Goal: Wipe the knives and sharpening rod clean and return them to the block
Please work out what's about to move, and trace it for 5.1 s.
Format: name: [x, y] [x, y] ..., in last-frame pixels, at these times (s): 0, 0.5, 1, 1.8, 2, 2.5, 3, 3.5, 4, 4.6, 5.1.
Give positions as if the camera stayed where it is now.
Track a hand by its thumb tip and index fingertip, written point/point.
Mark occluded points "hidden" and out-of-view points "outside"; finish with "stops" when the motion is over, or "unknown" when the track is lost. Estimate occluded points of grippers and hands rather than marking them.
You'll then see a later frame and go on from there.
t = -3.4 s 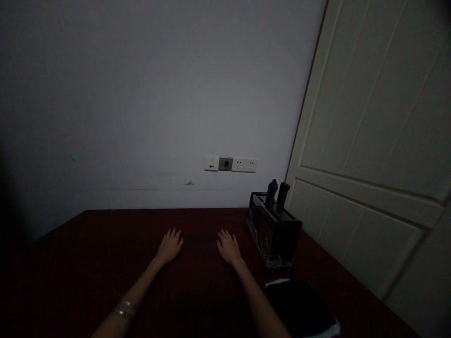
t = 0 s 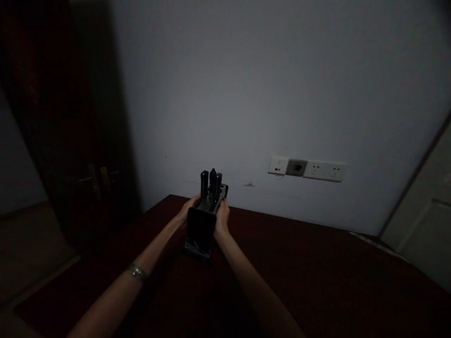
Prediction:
black knife block: [204, 223] [194, 226] [193, 225] [198, 224] stops
black and white cloth: outside outside outside outside outside outside [356, 334] [192, 288] [188, 295] [175, 301] [173, 298]
black-handled cleaver: [204, 186] [192, 188] stops
left hand: [203, 196]/[207, 195] [191, 198]/[195, 199] [188, 200]/[193, 200] [260, 214]/[270, 219] [347, 322]/[366, 325] outside [310, 322]/[313, 320] [162, 282]/[179, 277] [165, 307]/[183, 286] [151, 299]/[168, 277] [185, 193]/[187, 182]

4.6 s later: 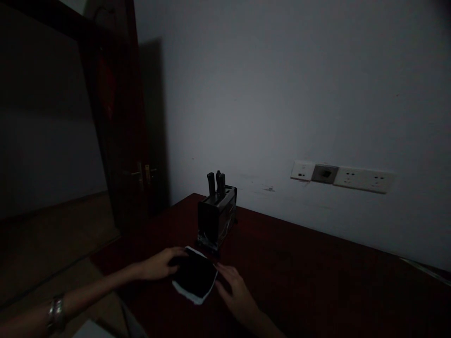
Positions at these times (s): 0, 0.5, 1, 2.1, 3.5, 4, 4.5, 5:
black-handled cleaver: [211, 186] [211, 186] [211, 186] [212, 183] [210, 175] [210, 169] [206, 162] [202, 148]
left hand: [177, 267]/[190, 255] [207, 187]/[210, 178] [213, 188]/[215, 184] [214, 184]/[216, 181] [214, 159]/[216, 158] [215, 148]/[216, 148] [210, 136]/[212, 136] [209, 110]/[212, 111]
right hand: [219, 284]/[215, 268] [261, 276]/[254, 276] [260, 280]/[255, 278] [259, 279]/[255, 278] [259, 279]/[254, 278] [260, 279]/[253, 278] [260, 280]/[253, 278] [288, 237]/[279, 236]

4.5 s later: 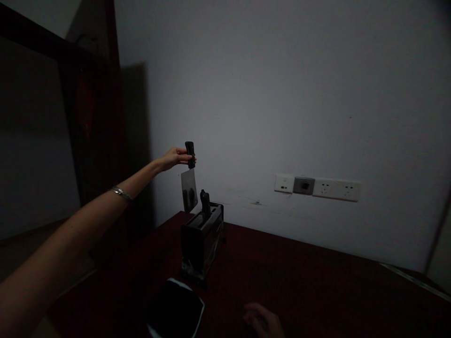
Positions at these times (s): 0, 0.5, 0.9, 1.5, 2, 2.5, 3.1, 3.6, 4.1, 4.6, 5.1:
black and white cloth: [174, 310] [174, 310] [174, 310] [174, 310] [174, 310] [174, 310] [174, 310] [174, 310] [175, 313] [229, 291] [294, 246]
black-handled cleaver: [190, 182] [182, 172] [228, 208] [304, 255] [313, 272] [309, 262] [306, 254] [314, 264] [304, 275] [300, 287] [294, 293]
left hand: [192, 158]/[194, 157] [187, 137]/[190, 136] [237, 178]/[239, 172] [313, 263]/[312, 251] [309, 272]/[324, 264] [314, 307]/[334, 305] [309, 330]/[338, 319] [203, 297]/[213, 298] [167, 293]/[162, 294] [228, 260]/[220, 263] [283, 233]/[280, 229]
right hand: [249, 313]/[242, 310] [270, 263]/[263, 261] [305, 240]/[290, 239] [315, 273]/[295, 284] [316, 259]/[306, 266] [312, 257]/[308, 268] [315, 261]/[307, 278] [327, 278]/[325, 286] [323, 300]/[320, 305] [320, 312]/[314, 319] [318, 316]/[308, 326]

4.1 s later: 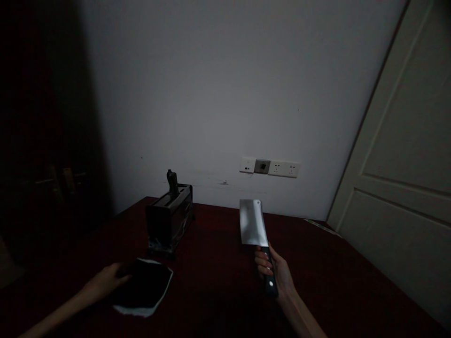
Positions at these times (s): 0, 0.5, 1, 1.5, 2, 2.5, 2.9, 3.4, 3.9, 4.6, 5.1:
black and white cloth: [141, 287] [194, 248] [248, 207] [252, 216] [248, 207] [256, 218] [254, 214] [259, 223] [255, 222] [241, 211] [240, 215]
black-handled cleaver: [254, 231] [251, 240] [247, 245] [249, 244] [247, 245] [251, 242] [250, 247] [253, 241] [252, 241] [249, 243] [247, 247]
left hand: [131, 273]/[125, 276] [193, 229]/[186, 233] [242, 202]/[239, 200] [254, 231]/[260, 220] [262, 236]/[258, 210] [270, 245]/[264, 217] [269, 240]/[261, 214] [271, 248]/[265, 219] [268, 246]/[260, 217] [257, 235]/[248, 209] [254, 238]/[247, 213]
right hand: [264, 245]/[263, 248] [262, 253]/[258, 259] [261, 256]/[254, 265] [262, 254]/[255, 264] [262, 257]/[255, 269] [266, 257]/[258, 270] [263, 257]/[256, 270] [266, 257]/[258, 270] [265, 256]/[258, 270] [263, 256]/[258, 271] [261, 258]/[257, 272]

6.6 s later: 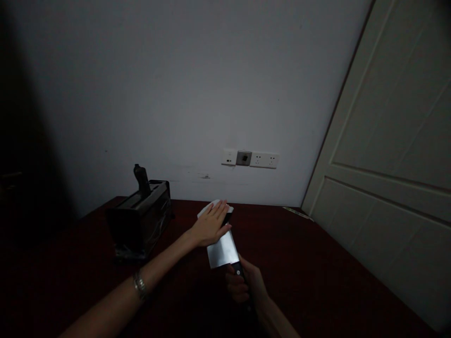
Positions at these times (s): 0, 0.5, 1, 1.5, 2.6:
black and white cloth: [216, 214] [221, 216] [228, 235] [229, 236] [229, 221]
left hand: [232, 230]/[231, 209] [229, 223]/[233, 212] [235, 245]/[240, 225] [236, 248]/[240, 226] [239, 235]/[241, 216]

